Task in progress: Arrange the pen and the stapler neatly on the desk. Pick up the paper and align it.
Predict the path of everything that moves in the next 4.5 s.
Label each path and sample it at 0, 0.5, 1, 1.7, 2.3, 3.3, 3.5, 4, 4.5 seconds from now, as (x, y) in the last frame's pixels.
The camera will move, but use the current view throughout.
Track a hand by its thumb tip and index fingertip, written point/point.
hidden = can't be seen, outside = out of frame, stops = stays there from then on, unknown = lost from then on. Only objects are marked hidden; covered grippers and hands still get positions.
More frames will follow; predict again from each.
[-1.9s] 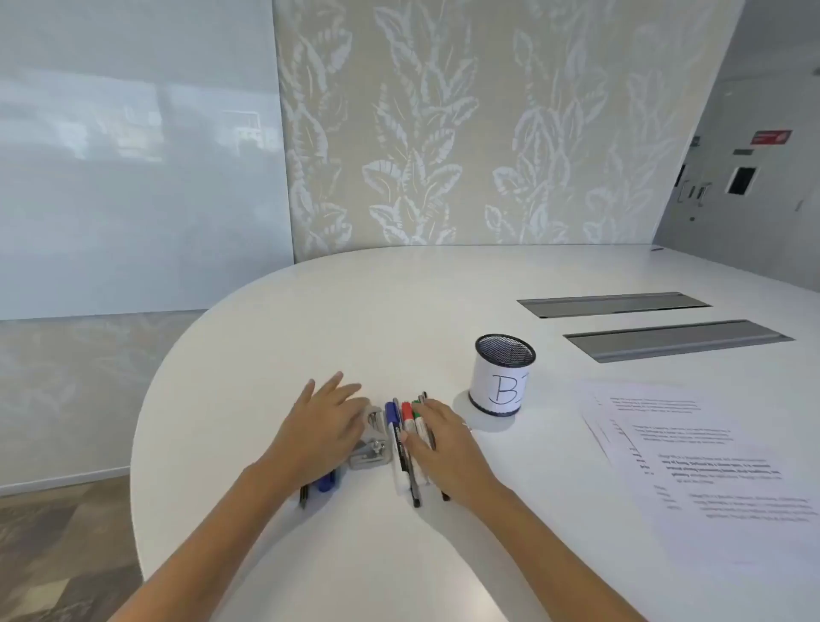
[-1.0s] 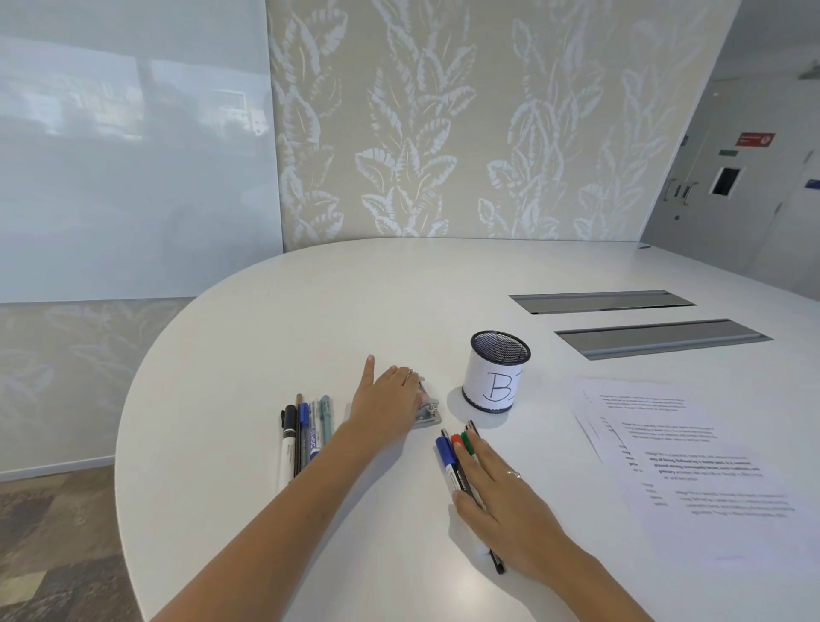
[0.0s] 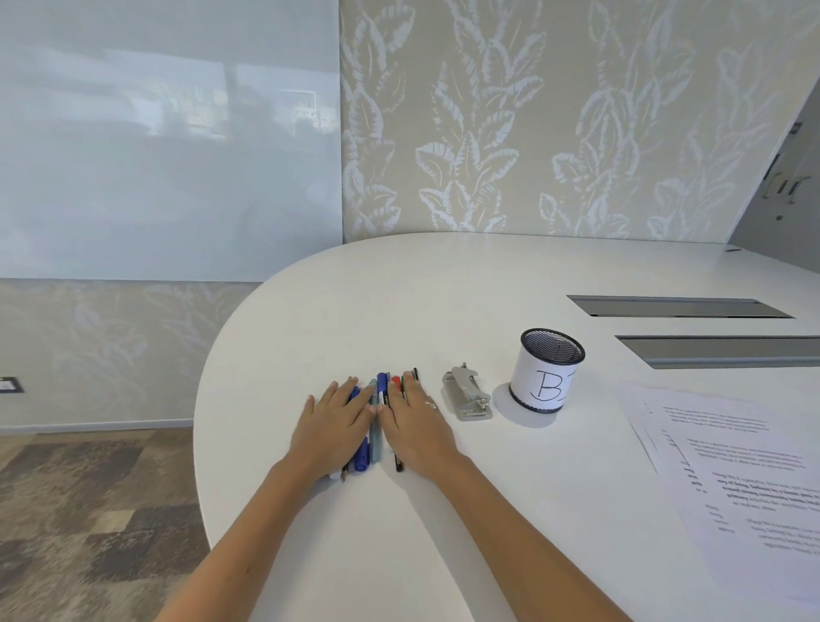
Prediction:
grey metal hole punch (stapler): (466, 392) (455, 385) (455, 387) (549, 442) hidden outside stops
stack of printed white paper sheets: (743, 481) (743, 481) (743, 481) (743, 481) (743, 481) (687, 485) (684, 488) (752, 423) (791, 390)
left hand: (367, 405)/(368, 380) (364, 389)/(367, 374) (365, 396)/(369, 376) (452, 414)/(467, 387) (648, 475)/(657, 461) (687, 461)/(676, 451) (695, 474)/(674, 459) (753, 410)/(743, 396) (784, 400)/(773, 382)
right hand: (388, 406)/(395, 380) (462, 392)/(446, 375) (459, 405)/(452, 374) (548, 458)/(541, 420) (713, 454)/(721, 421) (803, 500)/(792, 493) (796, 510)/(784, 502) outside outside

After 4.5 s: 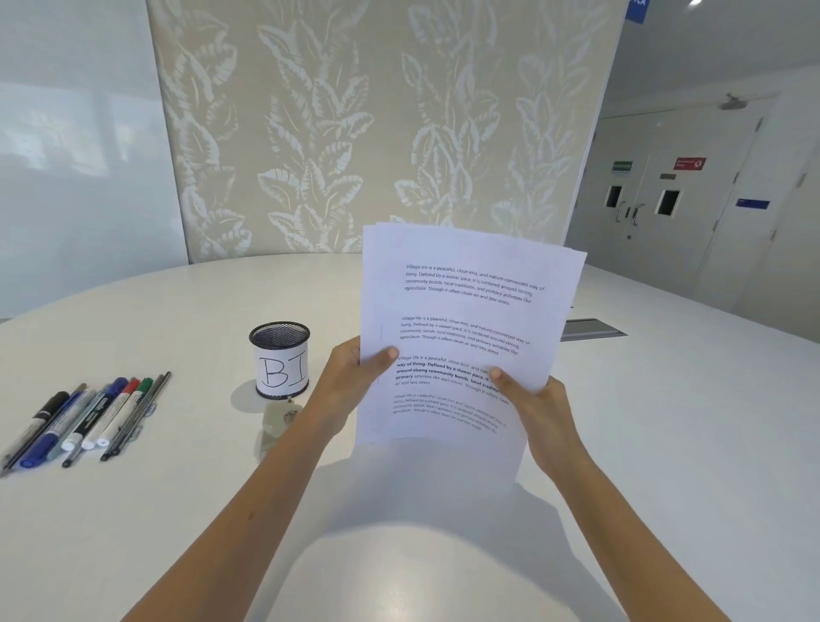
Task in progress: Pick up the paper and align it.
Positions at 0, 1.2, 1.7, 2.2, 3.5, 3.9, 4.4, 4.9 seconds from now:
stack of printed white paper sheets: (459, 349) (450, 311) (451, 302) (443, 369) (436, 299) (448, 282) (443, 342) (454, 345)
left hand: (397, 349)/(402, 337) (393, 303)/(399, 293) (370, 303)/(381, 292) (382, 358)/(386, 346) (399, 291)/(403, 292) (390, 288)/(403, 285) (402, 342)/(414, 336) (408, 375)/(416, 373)
right hand: (491, 368)/(490, 360) (514, 294)/(519, 295) (530, 305)/(528, 287) (503, 377)/(504, 372) (526, 257)/(528, 258) (506, 297)/(497, 281) (466, 362)/(465, 348) (461, 399)/(463, 383)

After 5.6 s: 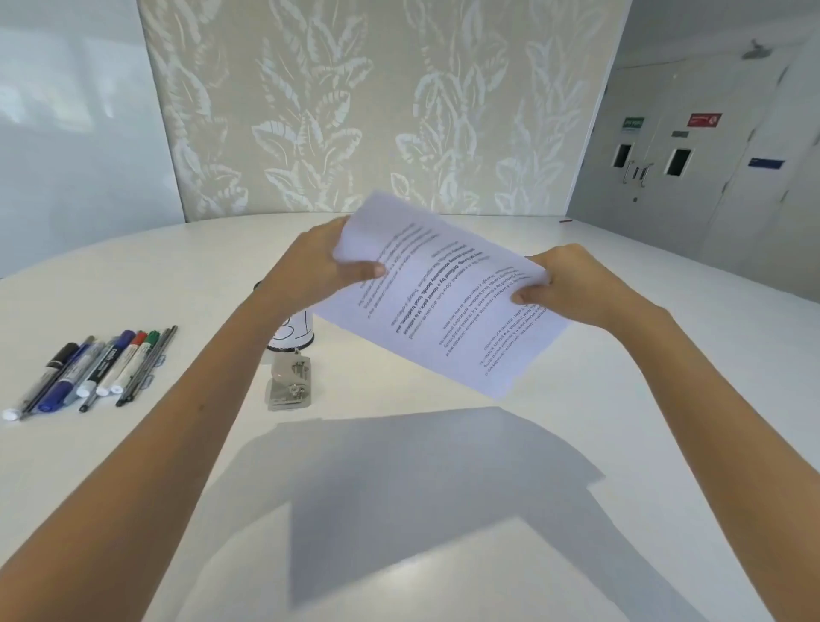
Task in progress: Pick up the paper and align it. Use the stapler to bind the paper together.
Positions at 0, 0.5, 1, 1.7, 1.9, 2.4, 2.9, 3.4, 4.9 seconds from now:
grey metal hole punch (stapler): (291, 381) (291, 381) (291, 381) (291, 381) (291, 381) (291, 381) (291, 381) (301, 344) (293, 335)
stack of printed white paper sheets: (439, 295) (455, 291) (452, 333) (453, 323) (437, 286) (452, 298) (443, 356) (428, 375) (396, 365)
left hand: (387, 268)/(378, 235) (363, 288)/(371, 282) (382, 323)/(383, 315) (379, 325)/(378, 318) (381, 316)/(379, 306) (390, 323)/(386, 312) (275, 350)/(264, 370) (321, 349)/(303, 351) (318, 346)/(316, 348)
right hand: (518, 297)/(517, 293) (577, 257)/(574, 239) (516, 334)/(518, 324) (529, 342)/(540, 335) (547, 321)/(569, 324) (495, 330)/(494, 316) (491, 368)/(486, 364) (477, 376)/(476, 373) (447, 365)/(445, 359)

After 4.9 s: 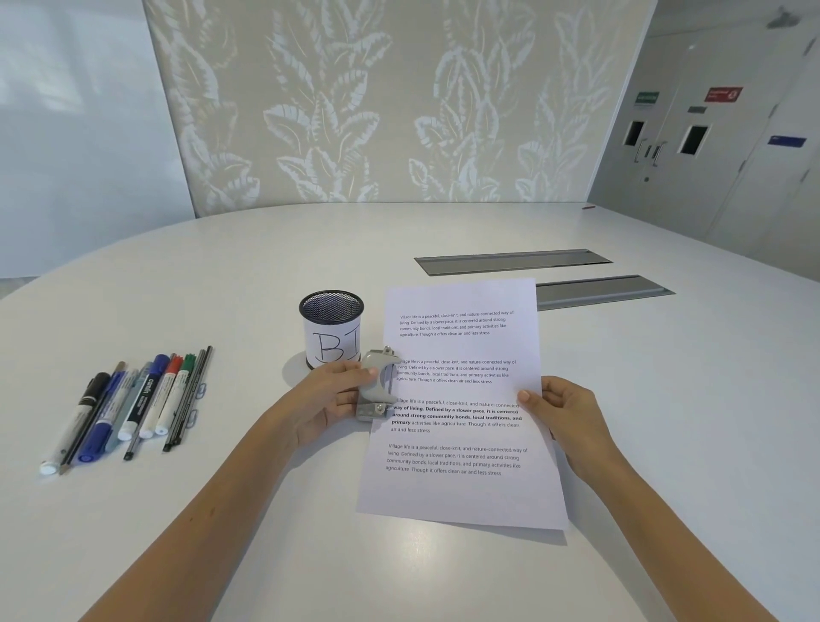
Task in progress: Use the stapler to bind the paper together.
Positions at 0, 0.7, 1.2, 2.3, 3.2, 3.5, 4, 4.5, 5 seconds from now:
grey metal hole punch (stapler): (377, 385) (380, 385) (402, 389) (371, 399) (352, 393) (343, 390) (273, 408) (257, 388) (256, 412)
stack of printed white paper sheets: (461, 394) (462, 394) (487, 400) (534, 417) stops
left hand: (377, 376)/(373, 376) (383, 367)/(386, 377) (399, 377)/(398, 385) (368, 374)/(374, 379) unknown
right hand: (520, 395)/(517, 387) (521, 395)/(517, 387) (543, 401)/(539, 393) (591, 417)/(583, 415) (588, 418)/(581, 415) (587, 417)/(581, 414) stops

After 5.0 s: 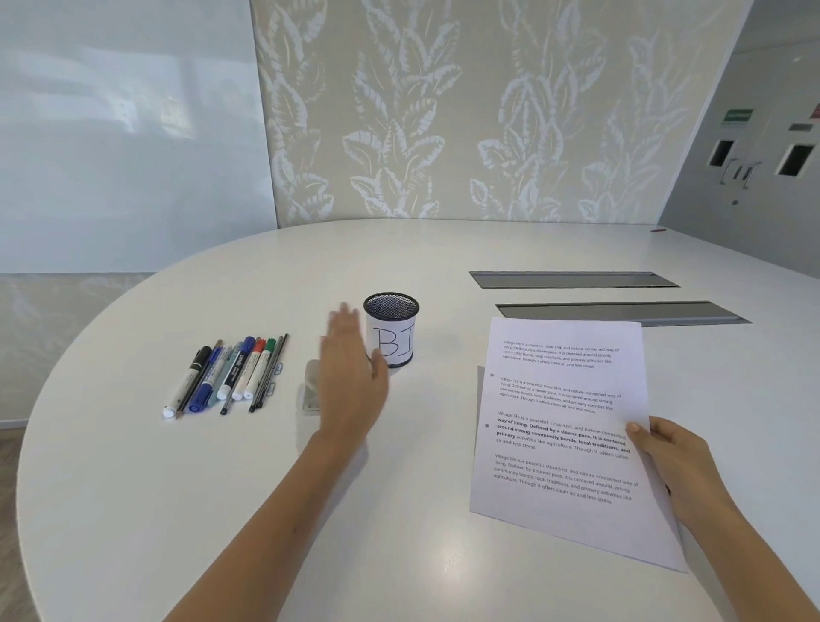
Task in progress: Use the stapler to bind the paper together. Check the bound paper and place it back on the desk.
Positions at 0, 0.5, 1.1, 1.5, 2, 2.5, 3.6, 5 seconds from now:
stack of printed white paper sheets: (570, 428) (614, 308) (631, 333) (603, 343) (549, 318) (578, 270) (591, 353) (609, 405)
left hand: (383, 353)/(362, 314) (528, 314)/(543, 301) (548, 360)/(559, 349) (530, 373)/(515, 345) (503, 269)/(494, 213) (485, 266)/(499, 256) (535, 355)/(540, 345) (581, 403)/(569, 394)
right hand: (628, 424)/(623, 422) (704, 335)/(695, 327) (674, 380)/(668, 358) (623, 403)/(625, 389) (638, 338)/(644, 330) (761, 255)/(741, 247) (684, 376)/(685, 357) (676, 393)/(680, 379)

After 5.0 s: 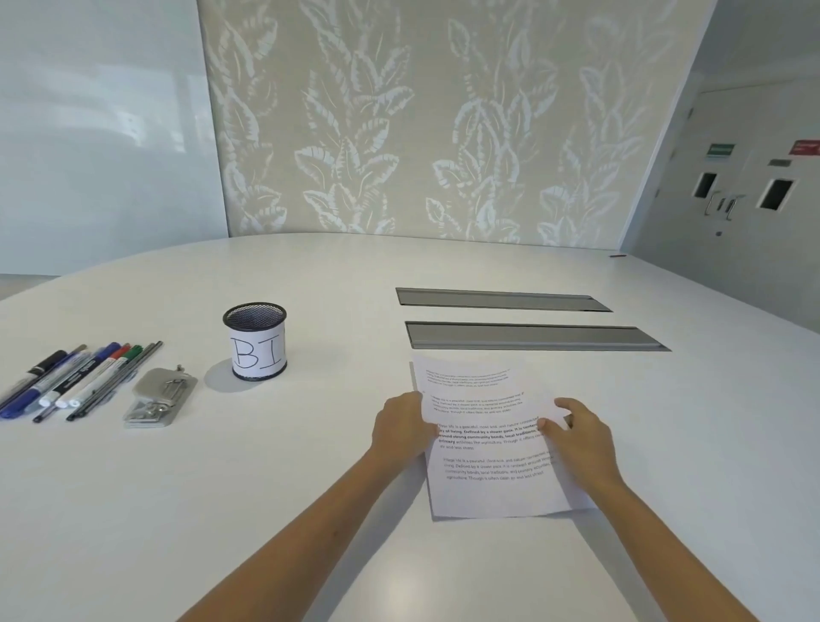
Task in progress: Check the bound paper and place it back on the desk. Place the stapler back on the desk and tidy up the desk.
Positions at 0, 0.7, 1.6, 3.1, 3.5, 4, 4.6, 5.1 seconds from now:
stack of printed white paper sheets: (487, 430) (489, 419) (456, 395) stops
left hand: (431, 426)/(426, 416) (435, 417)/(428, 413) (315, 422)/(314, 435) (233, 420)/(253, 401) stops
right hand: (541, 420)/(552, 405) (546, 416)/(537, 415) (440, 391)/(429, 385) (313, 408)/(307, 416) (315, 410)/(306, 414) (280, 296)/(275, 290) (254, 305)/(253, 309) (257, 297)/(253, 304)

